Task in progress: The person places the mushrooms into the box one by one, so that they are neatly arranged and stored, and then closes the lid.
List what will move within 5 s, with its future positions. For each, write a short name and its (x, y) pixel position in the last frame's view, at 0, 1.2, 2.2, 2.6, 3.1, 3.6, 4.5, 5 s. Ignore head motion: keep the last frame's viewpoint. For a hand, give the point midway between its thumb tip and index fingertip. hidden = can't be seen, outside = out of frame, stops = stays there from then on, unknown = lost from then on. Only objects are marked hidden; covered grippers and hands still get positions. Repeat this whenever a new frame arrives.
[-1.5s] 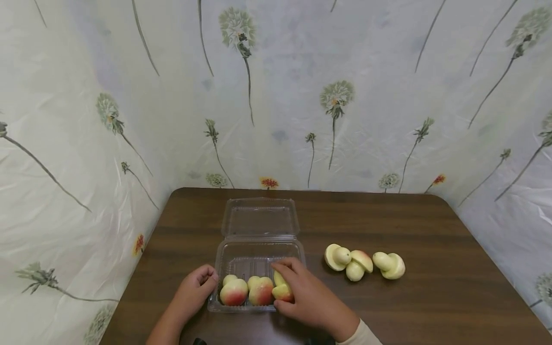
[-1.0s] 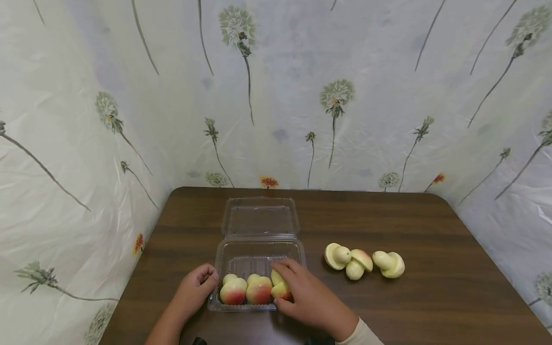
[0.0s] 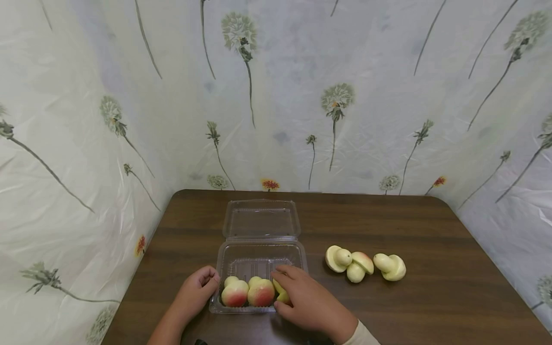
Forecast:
right hand: (284, 283) (289, 280) (329, 267) (348, 263) (361, 261) (363, 261) stops

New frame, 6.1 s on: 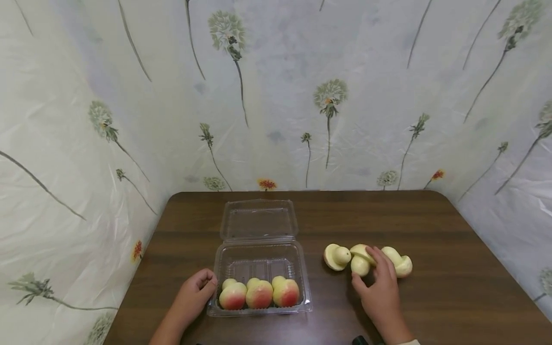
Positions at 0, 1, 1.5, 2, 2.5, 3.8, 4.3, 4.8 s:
yellow and red toy mushroom: (362, 260) (352, 259) (341, 259) (319, 261) (300, 262) (262, 260) (253, 260) (245, 262)
right hand: (368, 257) (359, 258) (349, 261) (329, 262) (310, 262) (274, 257) (265, 257) (256, 258)

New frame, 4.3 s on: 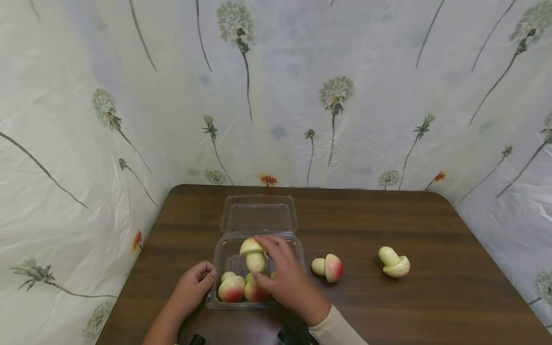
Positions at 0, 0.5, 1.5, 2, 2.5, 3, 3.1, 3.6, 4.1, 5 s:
yellow and red toy mushroom: (254, 255) (245, 257) (241, 260) stops
right hand: (266, 252) (257, 253) (253, 255) (252, 256) (250, 260) (253, 266) (255, 269) (254, 264) (277, 250) (315, 242)

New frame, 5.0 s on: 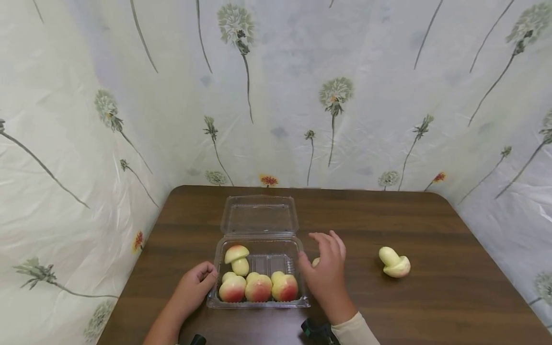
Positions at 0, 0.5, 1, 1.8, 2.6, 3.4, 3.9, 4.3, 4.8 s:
yellow and red toy mushroom: (317, 263) (317, 263) (317, 263) (326, 260) (325, 258) (322, 254) (321, 250) (311, 250) (301, 253)
right hand: (315, 242) (327, 243) (332, 247) (331, 251) (330, 252) (327, 246) (326, 242) (317, 245) (307, 250)

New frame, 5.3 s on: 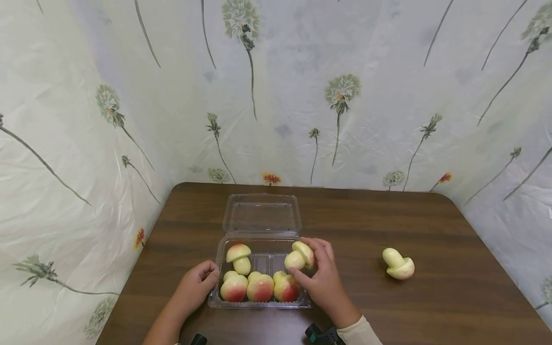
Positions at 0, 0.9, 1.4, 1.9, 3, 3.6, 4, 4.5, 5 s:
yellow and red toy mushroom: (299, 257) (283, 255) (275, 255) (273, 257) (269, 259) (269, 259) (267, 259) stops
right hand: (304, 252) (288, 250) (282, 250) (280, 251) (275, 255) (280, 245) (278, 250) (274, 249) (279, 248)

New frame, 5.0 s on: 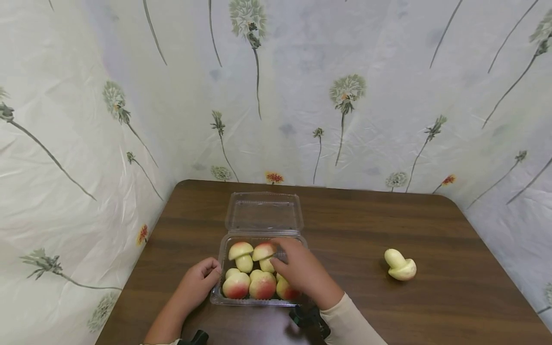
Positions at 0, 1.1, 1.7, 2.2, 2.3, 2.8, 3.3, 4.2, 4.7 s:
yellow and red toy mushroom: (400, 265) (400, 265) (400, 265) (400, 265) (402, 263) (403, 262) (401, 262) (385, 259) (375, 257)
right hand: (281, 247) (340, 246) (382, 246) (411, 251) (411, 252) (409, 253) (405, 253) (389, 250) (380, 249)

